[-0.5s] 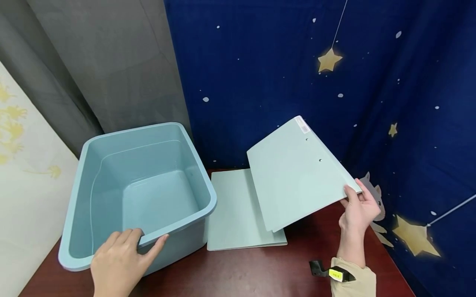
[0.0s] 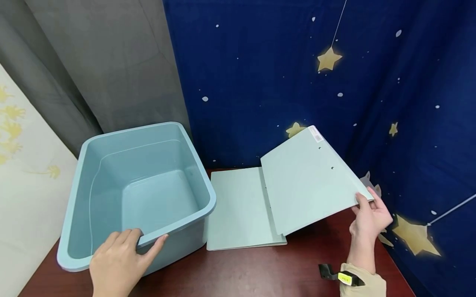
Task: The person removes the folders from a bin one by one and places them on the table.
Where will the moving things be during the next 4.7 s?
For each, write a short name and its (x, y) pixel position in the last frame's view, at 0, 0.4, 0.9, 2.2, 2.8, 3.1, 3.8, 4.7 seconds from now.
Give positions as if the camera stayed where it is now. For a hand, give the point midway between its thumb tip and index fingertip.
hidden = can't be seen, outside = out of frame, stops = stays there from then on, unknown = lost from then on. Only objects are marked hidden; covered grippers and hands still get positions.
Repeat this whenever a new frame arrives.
pale green folder: (311, 181) (319, 188) (325, 192) (322, 198) (318, 202) (318, 203) (315, 205) (315, 207)
right hand: (358, 190) (368, 197) (373, 204) (367, 212) (364, 220) (362, 223) (361, 228) (355, 209)

